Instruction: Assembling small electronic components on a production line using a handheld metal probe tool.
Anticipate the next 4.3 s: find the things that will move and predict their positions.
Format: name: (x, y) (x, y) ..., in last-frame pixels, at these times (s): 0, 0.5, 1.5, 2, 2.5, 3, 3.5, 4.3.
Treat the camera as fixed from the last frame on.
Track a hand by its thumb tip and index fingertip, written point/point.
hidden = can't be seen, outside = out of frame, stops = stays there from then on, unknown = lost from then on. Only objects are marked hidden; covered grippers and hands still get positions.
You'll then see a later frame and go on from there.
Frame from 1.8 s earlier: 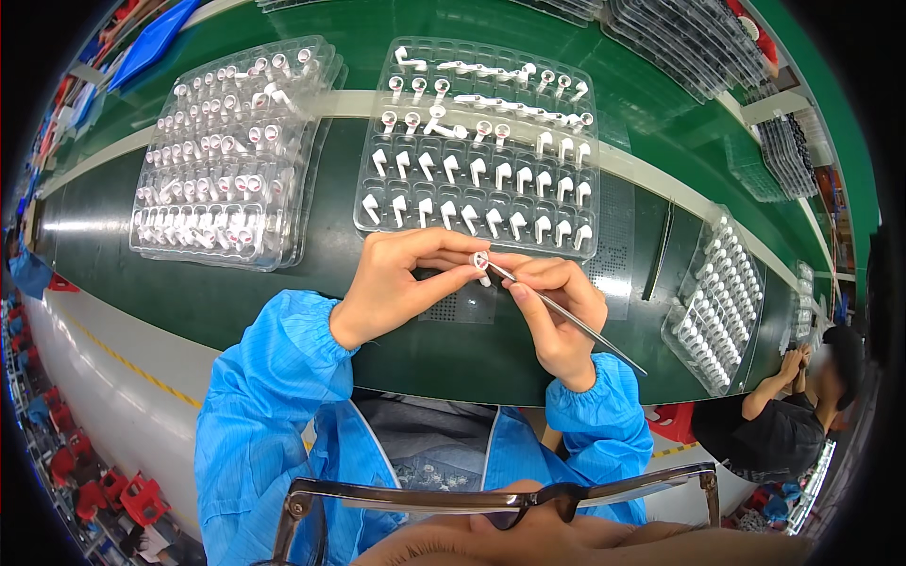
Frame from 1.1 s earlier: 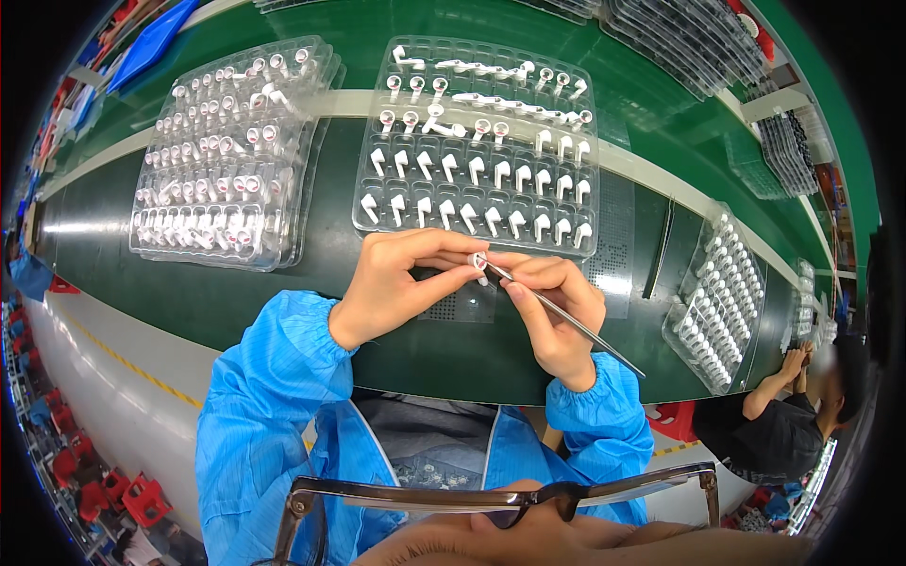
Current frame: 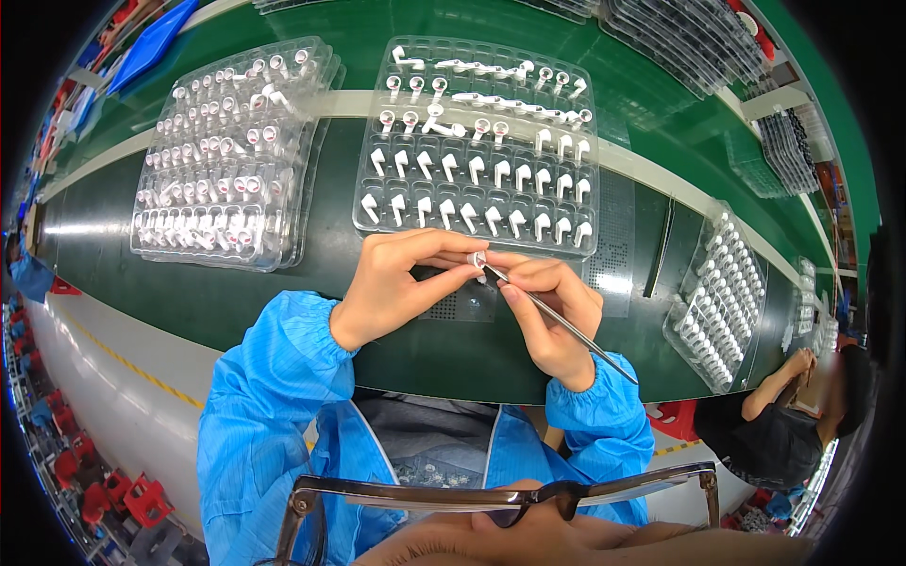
metal tweezers: (562, 320) (562, 320) (545, 289) (545, 287) (543, 286) (534, 277) (520, 268) (516, 266)
white earbud shell: (480, 265) (480, 265) (472, 257) (472, 257) (469, 257) (510, 117) (513, 124) (512, 130)
left hand: (467, 271)/(478, 242) (469, 270)/(480, 245) (468, 260)/(476, 240) (468, 259)/(478, 241) (468, 259)/(478, 241) (517, 128)/(518, 109) (512, 133)/(513, 120) (504, 117)/(512, 113)
right hand: (504, 287)/(512, 285) (504, 287)/(510, 284) (480, 277)/(486, 281) (479, 277)/(483, 279) (477, 278)/(481, 284) (474, 272)/(475, 277) (466, 268)/(467, 273) (458, 270)/(463, 273)

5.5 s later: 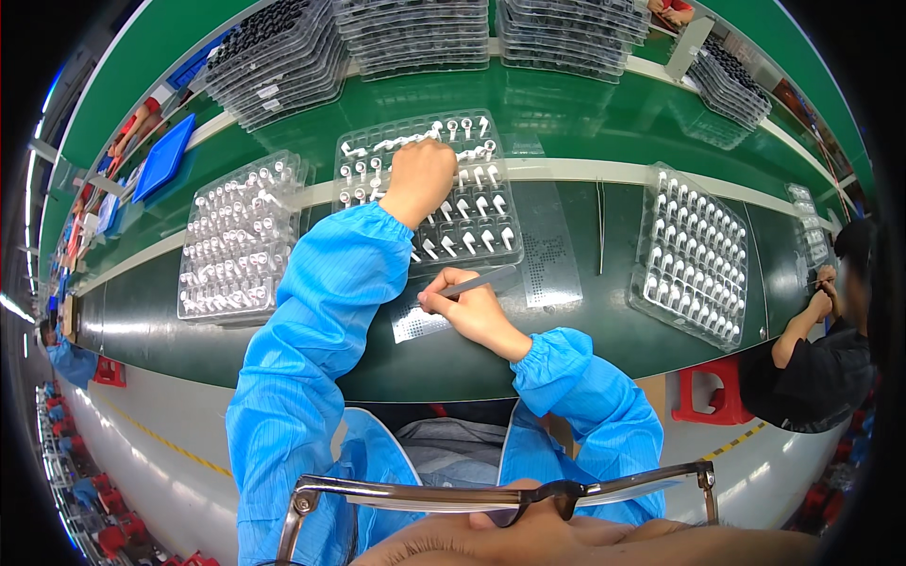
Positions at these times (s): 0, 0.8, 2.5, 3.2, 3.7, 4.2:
left hand: (439, 168)/(442, 169) (439, 174)/(461, 171) (418, 176)/(443, 165) (451, 180)/(484, 165) (456, 179)/(486, 166) (452, 172)/(483, 162)

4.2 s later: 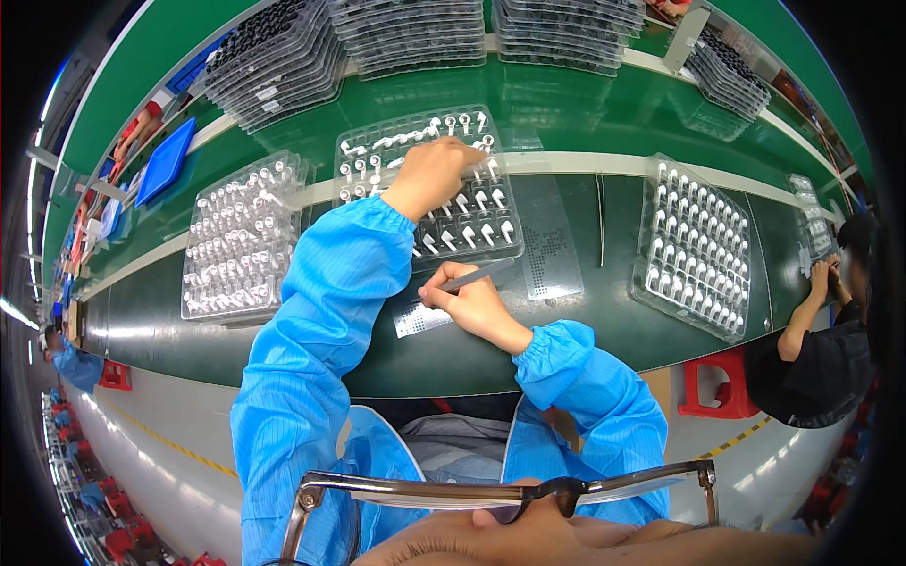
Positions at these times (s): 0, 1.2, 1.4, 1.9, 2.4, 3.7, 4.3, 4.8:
metal tweezers: (467, 279) (476, 285) (483, 285) (489, 283) (499, 270) (491, 295) (490, 297) (490, 304)
white earbud shell: hidden (389, 231) (394, 238) (406, 256) (415, 268) hidden (425, 287) (425, 288)
left hand: (452, 167)/(483, 157) (391, 235)/(394, 209) (395, 248)/(389, 217) (408, 269)/(403, 245) (409, 276)/(405, 252) unknown
right hand: (424, 293)/(431, 296) (429, 292)/(435, 296) (437, 291)/(442, 295) (446, 293)/(451, 298) (461, 267)/(464, 267) (446, 292)/(451, 289) stops

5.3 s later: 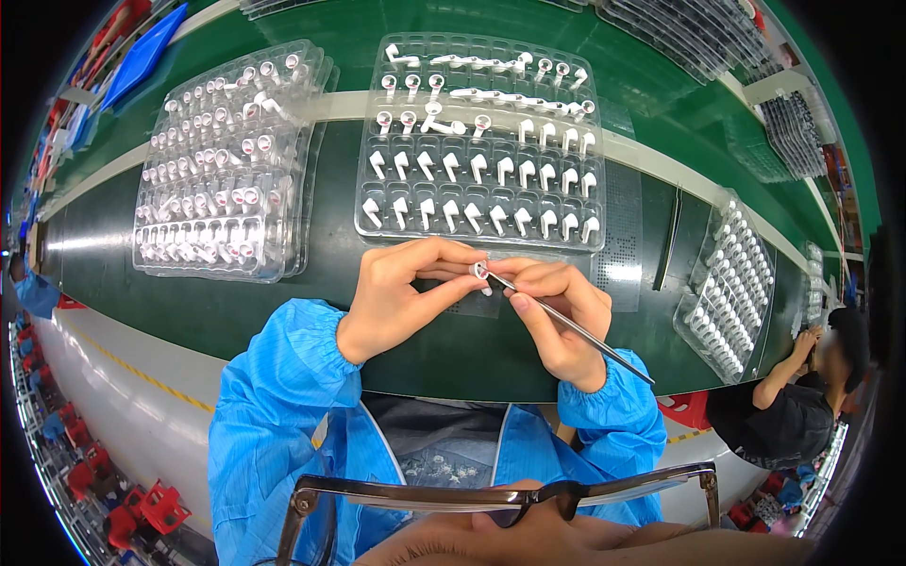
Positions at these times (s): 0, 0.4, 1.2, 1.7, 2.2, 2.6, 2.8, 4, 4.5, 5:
metal tweezers: (572, 325) (572, 328) (552, 284) (552, 284) (556, 283) (556, 284) (557, 283) (543, 261) stops
white earbud shell: (482, 276) (481, 277) (466, 261) (468, 261) (469, 261) (471, 260) (471, 260) (499, 120) stops
right hand: (510, 297)/(519, 294) (511, 297)/(518, 296) (491, 278)/(496, 278) (492, 278)/(497, 280) (495, 278)/(501, 284) (495, 278)/(500, 283) (496, 279)/(499, 283) (487, 266)/(488, 268) stops

